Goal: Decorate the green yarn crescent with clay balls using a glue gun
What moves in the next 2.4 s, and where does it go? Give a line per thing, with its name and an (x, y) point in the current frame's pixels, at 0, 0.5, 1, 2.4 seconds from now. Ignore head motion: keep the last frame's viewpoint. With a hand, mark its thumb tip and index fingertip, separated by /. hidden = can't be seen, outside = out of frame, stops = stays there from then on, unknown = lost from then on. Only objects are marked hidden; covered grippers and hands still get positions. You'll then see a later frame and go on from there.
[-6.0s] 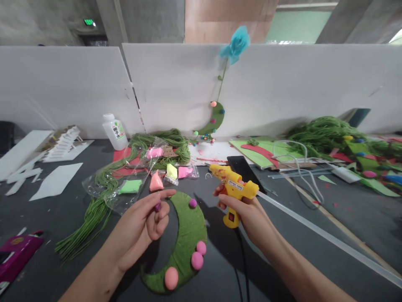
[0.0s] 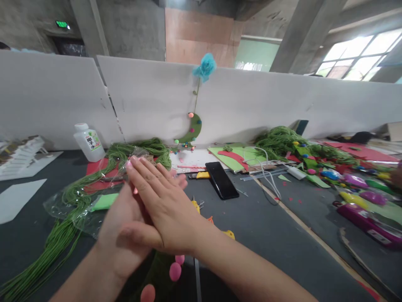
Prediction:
yellow hot glue gun: (210, 223) (210, 223) hidden (193, 223)
purple clay ball: hidden hidden (145, 200) (100, 258)
right hand: (96, 257)/(117, 176) (95, 269)/(106, 187) (118, 223)/(130, 168) (219, 235)/(205, 228)

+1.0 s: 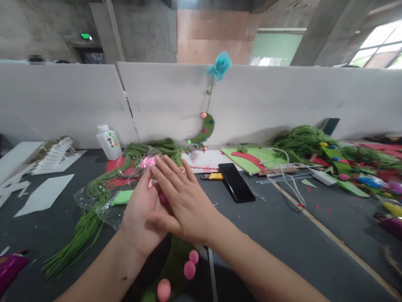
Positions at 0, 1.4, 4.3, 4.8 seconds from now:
purple clay ball: (163, 198) (123, 249) (124, 265) (134, 291)
left hand: (157, 166)/(178, 162) (128, 245)/(133, 239) (128, 269)/(124, 261) (128, 300)/(139, 287)
right hand: (141, 218)/(150, 167) (236, 240)/(221, 231) unknown

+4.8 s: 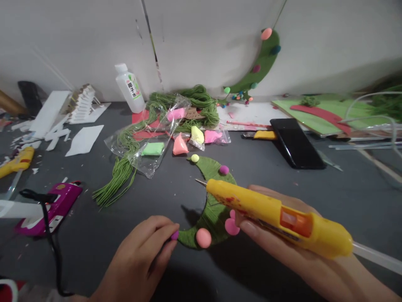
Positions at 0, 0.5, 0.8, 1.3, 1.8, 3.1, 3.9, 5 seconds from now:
yellow hot glue gun: hidden hidden (272, 212) (272, 214) (272, 214) (271, 216) (301, 189) hidden
green yarn crescent: (217, 210) (217, 210) (217, 210) (217, 210) (217, 210) (217, 210) (217, 210) (241, 216)
purple clay ball: (175, 234) (169, 230) (169, 227) (172, 230) (172, 230) (175, 231) (174, 232) (190, 256)
left hand: (170, 239)/(179, 232) (167, 233)/(170, 224) (165, 232)/(170, 226) (169, 231)/(176, 230) (169, 234)/(174, 228) (174, 231)/(180, 229) (171, 234)/(177, 221) (229, 177)/(221, 182)

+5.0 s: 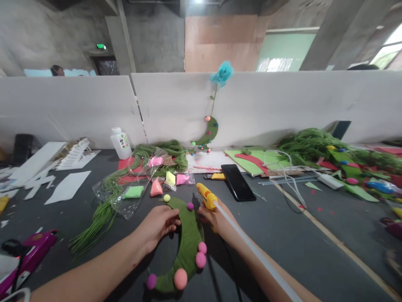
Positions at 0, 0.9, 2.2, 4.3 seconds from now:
green yarn crescent: (190, 239) (194, 202) (194, 221) (194, 227)
purple clay ball: (151, 281) (165, 231) hidden (159, 253)
left hand: (184, 210)/(179, 215) (182, 183)/(179, 183) (179, 257)/(186, 262) (157, 254)/(165, 250)

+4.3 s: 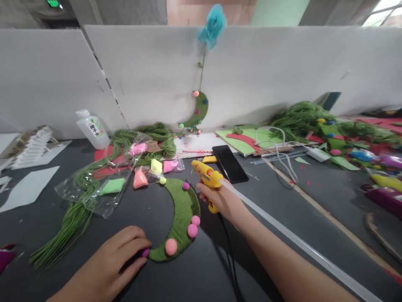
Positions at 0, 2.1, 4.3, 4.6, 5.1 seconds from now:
left hand: (143, 254)/(153, 248) (140, 262)/(146, 241) (137, 258)/(145, 238) (141, 258)/(151, 244) (146, 261)/(148, 247)

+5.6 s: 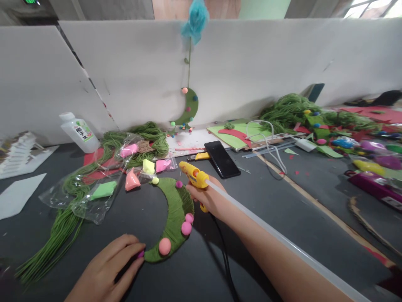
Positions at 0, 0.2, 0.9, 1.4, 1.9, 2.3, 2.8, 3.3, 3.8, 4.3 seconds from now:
orange clay packet: (132, 180) (132, 180) (132, 180) (132, 180) (135, 177) (89, 172) (100, 175) stops
yellow clay packet: (148, 167) (148, 167) (148, 167) (148, 167) (148, 167) (148, 167) (146, 165) (73, 158) (88, 170) (88, 170)
pink clay packet: (163, 165) (163, 165) (163, 165) (163, 165) (163, 165) (163, 165) (163, 165) (163, 165) (166, 163) (145, 151)
left hand: (140, 260)/(145, 249) (139, 262)/(146, 247) (141, 257)/(148, 250) (134, 235)/(137, 230) (137, 179)/(132, 175) (95, 177)/(88, 183) (149, 167)/(142, 166) (82, 159)/(71, 160) (168, 164)/(168, 159) (143, 157)/(140, 151)

